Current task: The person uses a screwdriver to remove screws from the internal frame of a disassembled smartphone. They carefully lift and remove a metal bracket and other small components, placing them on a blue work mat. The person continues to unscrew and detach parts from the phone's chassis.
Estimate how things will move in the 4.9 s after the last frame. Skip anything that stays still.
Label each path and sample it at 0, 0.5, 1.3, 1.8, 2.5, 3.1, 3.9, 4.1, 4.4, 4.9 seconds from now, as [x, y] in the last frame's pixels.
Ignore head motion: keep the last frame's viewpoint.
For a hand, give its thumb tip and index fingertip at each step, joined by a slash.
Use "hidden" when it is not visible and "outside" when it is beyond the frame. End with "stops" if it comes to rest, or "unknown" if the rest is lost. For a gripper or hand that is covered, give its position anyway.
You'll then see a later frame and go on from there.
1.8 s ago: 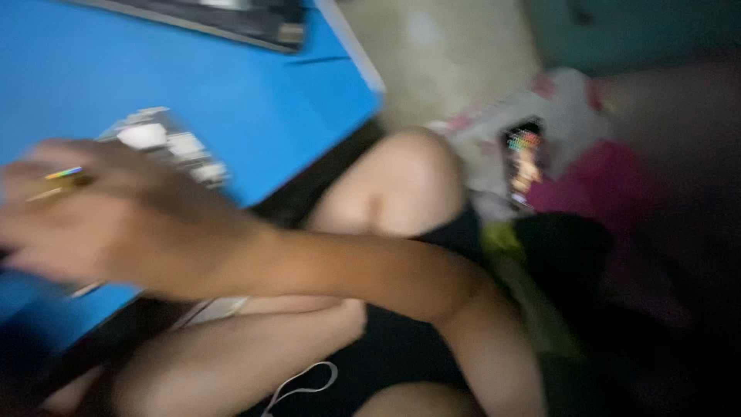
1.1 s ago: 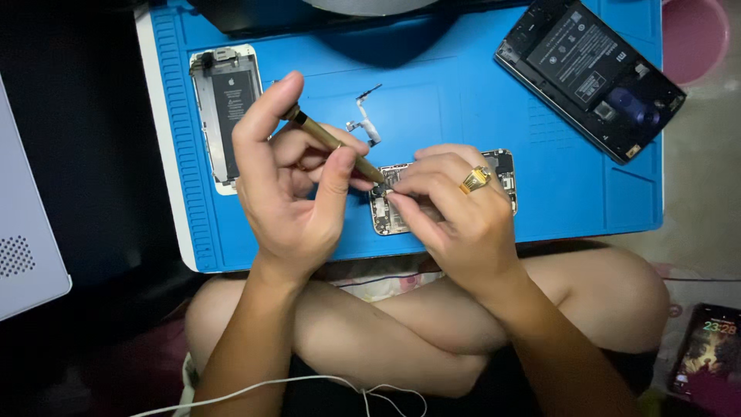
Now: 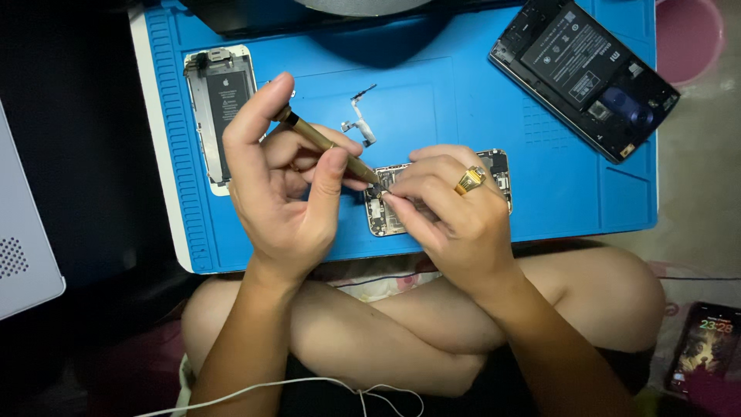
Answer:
gold precision screwdriver: [326, 146] [328, 147] [333, 154] [331, 154] [344, 157] hidden hidden hidden [265, 137] [235, 100]
left hand: [341, 149]/[284, 87] [338, 149]/[280, 87] [345, 160]/[294, 101] [343, 166]/[302, 128] [359, 167]/[331, 140] [370, 183]/[360, 169] [349, 173]/[360, 179] [368, 190]/[366, 175] [256, 129]/[231, 121] [255, 101]/[170, 45]
right hand: [385, 188]/[397, 195] [386, 188]/[396, 195] [383, 190]/[397, 188] [362, 232]/[381, 169] [365, 232]/[380, 171] [362, 225]/[380, 172] [361, 226]/[379, 175] [358, 225]/[380, 176] [358, 234]/[386, 165] [361, 234]/[394, 158]

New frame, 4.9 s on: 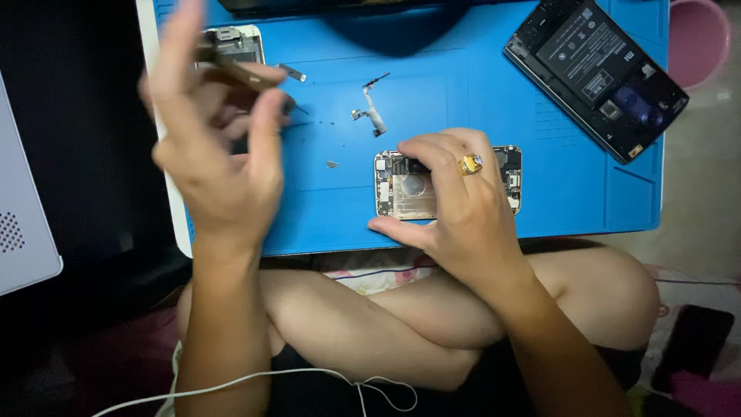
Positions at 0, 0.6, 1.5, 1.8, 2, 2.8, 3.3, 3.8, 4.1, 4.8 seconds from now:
gold precision screwdriver: [248, 80] [311, 83] [299, 80] [266, 58] [281, 68] [238, 103] [297, 114] [229, 103] [198, 91] [276, 76]
bent silver and black flex cable: [373, 110] [373, 110] [362, 100] [350, 68] [370, 87] stops
left hand: [267, 83]/[185, 17] [364, 118]/[342, 94] [343, 101]/[330, 104] [322, 77]/[311, 74] [327, 87]/[332, 72] [256, 87]/[182, 50] [321, 146]/[330, 138] [258, 88]/[214, 24] [203, 65]/[143, 20] [283, 88]/[292, 75]
right hand: [367, 225]/[406, 148] [397, 191]/[411, 146] [462, 153]/[447, 136] [457, 154]/[443, 136] [453, 155]/[442, 138] [435, 160]/[421, 154] [432, 162]/[420, 155] [429, 164]/[412, 160] [424, 167]/[410, 162] [510, 143]/[496, 128]

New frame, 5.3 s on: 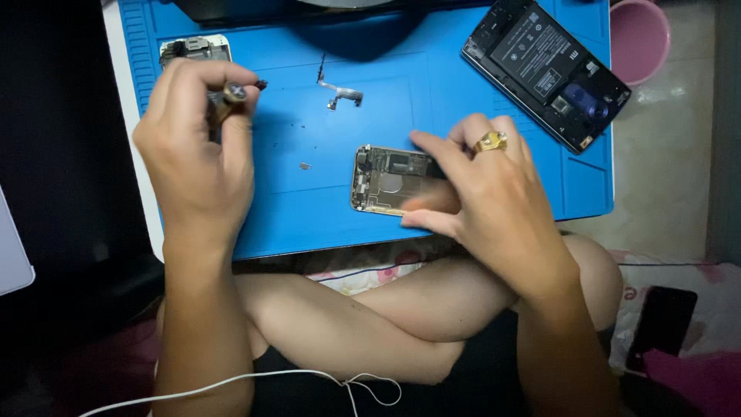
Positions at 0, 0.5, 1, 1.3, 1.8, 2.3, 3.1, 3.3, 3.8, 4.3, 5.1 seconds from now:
gold precision screwdriver: [225, 103] [255, 125] [343, 183] [367, 195] [372, 202] [273, 155] [156, 121] [179, 101] [221, 98] [245, 112] [313, 142]
open silver phone chassis: [419, 183] [455, 143] [415, 160] stops
small flat metal bracket: [258, 86] [297, 119] [369, 192] [389, 206] [394, 208] hidden hidden hidden hidden hidden hidden
left hand: [237, 85]/[248, 84] [289, 118]/[291, 116] [365, 196]/[350, 186] [377, 210]/[362, 201] [384, 218]/[370, 205] [295, 142]/[323, 135] [96, 94]/[152, 79] [191, 86]/[176, 67] [240, 87]/[225, 84] [263, 104]/[252, 100] [333, 141]/[323, 132]
right hand: [404, 225]/[414, 138] [453, 157]/[488, 88] [423, 180]/[440, 128] [430, 167]/[436, 134] [429, 165]/[438, 134] [402, 208]/[411, 206] [396, 202]/[425, 218] [406, 211]/[416, 209] [404, 162]/[408, 174] [381, 167]/[384, 162] [378, 168]/[390, 174]

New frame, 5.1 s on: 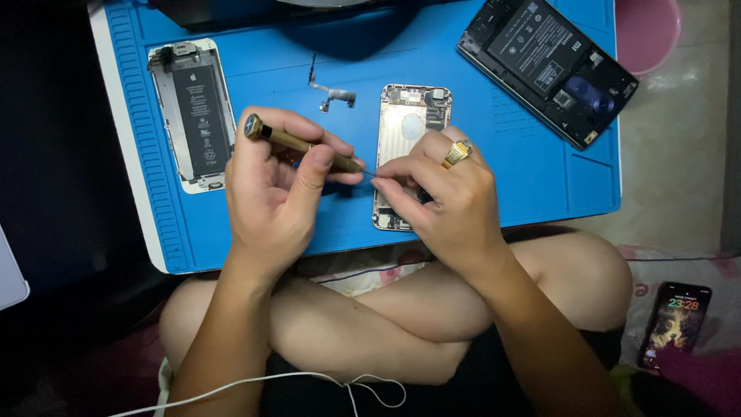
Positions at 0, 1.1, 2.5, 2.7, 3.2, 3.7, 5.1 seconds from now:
gold precision screwdriver: [304, 147] [305, 147] [356, 197] [359, 199] [364, 203] [372, 209] [336, 183]
left hand: [324, 145]/[314, 136] [327, 145]/[314, 136] [379, 209]/[351, 179] [377, 205]/[352, 182] [384, 234]/[399, 220] [376, 230]/[377, 210] [332, 188]/[290, 165]
right hand: [375, 170]/[387, 176] [373, 173]/[382, 177] [385, 213]/[399, 206] [385, 212]/[397, 205] [384, 206]/[401, 207] [388, 189]/[405, 197] [385, 191]/[402, 197]

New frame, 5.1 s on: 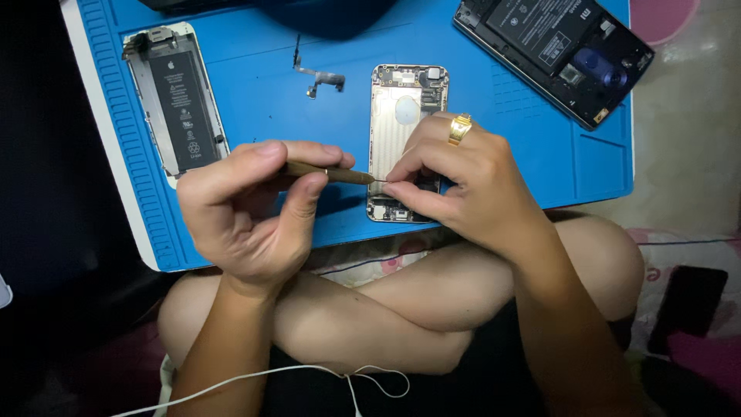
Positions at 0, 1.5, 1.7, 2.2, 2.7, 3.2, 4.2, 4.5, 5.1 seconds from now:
gold precision screwdriver: [322, 173] [325, 171] [326, 171] [328, 171] [327, 170] [323, 170] [323, 171] [319, 171] [352, 201]
left hand: [318, 178]/[268, 155] [324, 177]/[274, 154] [321, 176]/[275, 156] [320, 174]/[277, 157] [321, 176]/[282, 155] [316, 172]/[269, 154] [317, 173]/[272, 156] [310, 174]/[265, 153] [377, 212]/[350, 205]
right hand: [379, 179]/[397, 185] [380, 180]/[397, 182] [380, 180]/[397, 183] [380, 178]/[397, 179] [380, 179]/[397, 178] [379, 179]/[395, 175] [378, 176]/[396, 179] [379, 186]/[391, 173] [410, 152]/[388, 165]

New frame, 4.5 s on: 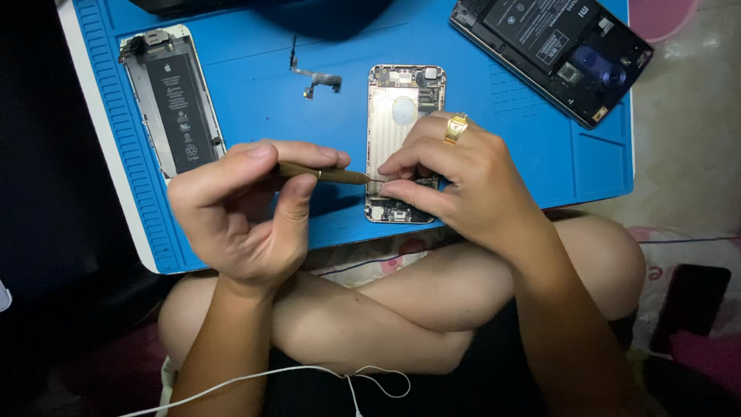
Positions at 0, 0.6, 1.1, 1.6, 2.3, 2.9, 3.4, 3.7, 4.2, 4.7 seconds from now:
gold precision screwdriver: [315, 173] [348, 202] [363, 205] [391, 218] [390, 208] [393, 212] [405, 216] [391, 205] [369, 189] [349, 175]
left hand: [306, 176]/[259, 155] [374, 213]/[346, 206] [384, 221]/[365, 208] [390, 243]/[408, 228] [399, 230]/[405, 217] [407, 240]/[409, 220] [408, 241]/[421, 226] [407, 221]/[415, 197] [372, 190]/[353, 171] [373, 190]/[363, 175]
right hand: [376, 187]/[389, 174] [407, 152]/[385, 165] [404, 155]/[384, 166] [404, 157]/[384, 166] [405, 158]/[386, 163] [401, 159]/[385, 166] stops

